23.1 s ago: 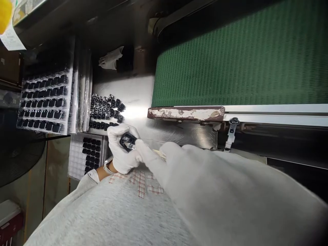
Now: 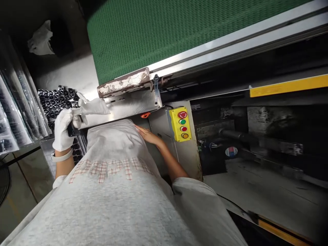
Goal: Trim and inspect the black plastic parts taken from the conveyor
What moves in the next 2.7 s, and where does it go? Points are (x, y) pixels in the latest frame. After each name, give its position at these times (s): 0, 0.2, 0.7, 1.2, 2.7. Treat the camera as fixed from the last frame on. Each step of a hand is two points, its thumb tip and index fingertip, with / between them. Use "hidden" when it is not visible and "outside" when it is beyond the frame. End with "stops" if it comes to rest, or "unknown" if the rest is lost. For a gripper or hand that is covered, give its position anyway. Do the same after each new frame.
white work glove: (91, 109) (93, 111) (87, 112) (91, 121) (81, 131)
left hand: (72, 111)/(72, 118) (69, 116)/(68, 124) (58, 122)/(62, 133) (68, 120)/(67, 129) (63, 132)/(66, 136)
right hand: (136, 132)/(133, 128) (141, 138)/(142, 138) (105, 112)/(102, 111) (114, 129)/(112, 129) (132, 140)/(132, 140)

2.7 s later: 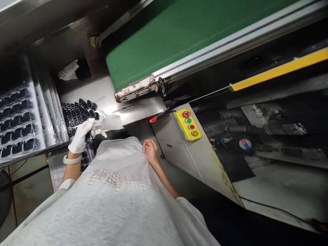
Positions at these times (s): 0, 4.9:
thin trimming knife: (124, 108) (97, 120)
left hand: (93, 122)/(93, 129) (59, 126)/(83, 115)
right hand: (147, 138)/(146, 141) (88, 124)/(82, 116)

